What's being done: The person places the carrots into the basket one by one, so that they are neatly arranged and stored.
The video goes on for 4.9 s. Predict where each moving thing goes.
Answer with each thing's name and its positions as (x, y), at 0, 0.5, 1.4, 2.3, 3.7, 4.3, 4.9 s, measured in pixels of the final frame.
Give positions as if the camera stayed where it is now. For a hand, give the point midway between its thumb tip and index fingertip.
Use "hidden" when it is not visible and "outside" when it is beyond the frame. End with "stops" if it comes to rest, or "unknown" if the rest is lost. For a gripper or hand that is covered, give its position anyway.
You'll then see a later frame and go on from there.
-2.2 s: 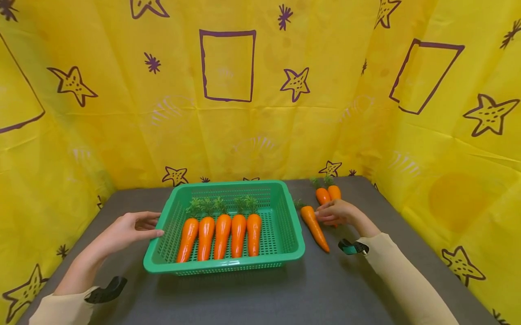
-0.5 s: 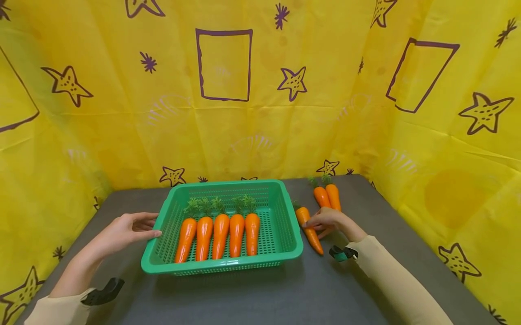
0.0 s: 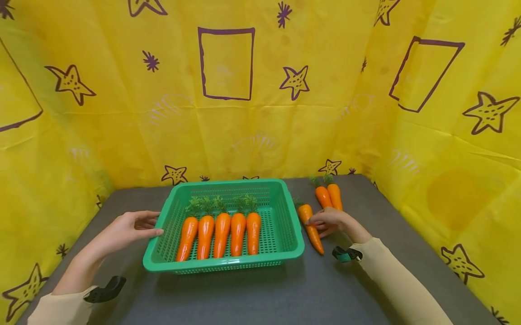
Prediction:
orange toy carrot: (310, 227) (312, 221) (313, 210) (297, 203) (264, 214) (264, 218) (262, 225)
right hand: (305, 226) (307, 219) (311, 209) (292, 197) (258, 213) stops

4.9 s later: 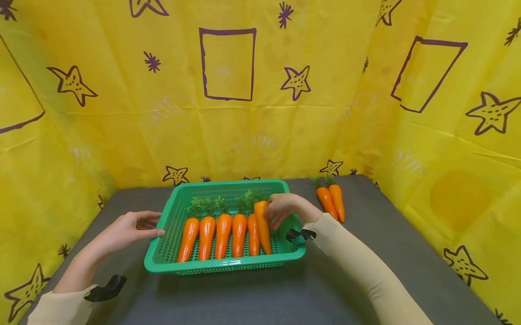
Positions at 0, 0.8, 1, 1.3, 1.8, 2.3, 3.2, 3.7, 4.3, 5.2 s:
orange toy carrot: (263, 226) (274, 230) stops
right hand: (260, 214) (264, 207) (267, 202) (276, 191) (303, 176) (322, 176) (346, 191) (343, 198) (339, 200) (344, 201)

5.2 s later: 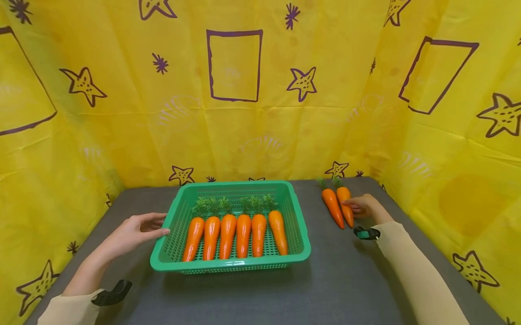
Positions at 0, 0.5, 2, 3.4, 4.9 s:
light orange toy carrot: (346, 205) (348, 202) (321, 194) (267, 198) (239, 225)
right hand: (350, 203) (351, 200) (318, 194) (263, 197) (234, 225)

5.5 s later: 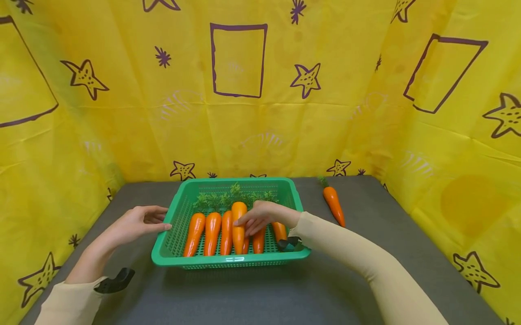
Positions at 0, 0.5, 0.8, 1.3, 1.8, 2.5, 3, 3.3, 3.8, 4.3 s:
right hand: (235, 228) (236, 230) (240, 224) (258, 202) (285, 182) (314, 183) (328, 189) (333, 192) (334, 198) (331, 201)

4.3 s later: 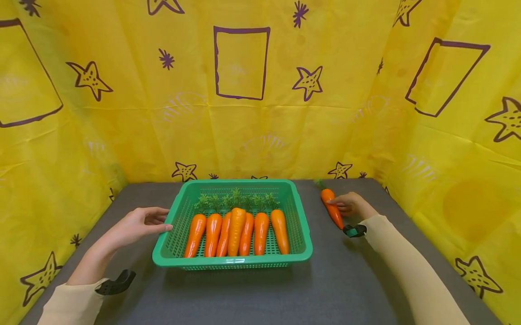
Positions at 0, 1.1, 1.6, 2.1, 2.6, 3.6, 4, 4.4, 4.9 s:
dark orange toy carrot: (332, 208) (332, 200) (326, 196) (314, 196) (299, 197) (265, 210) (255, 215) (250, 221) (253, 226)
right hand: (333, 203) (329, 195) (322, 188) (310, 187) (296, 188) (261, 202) (252, 209) (248, 215) (249, 221)

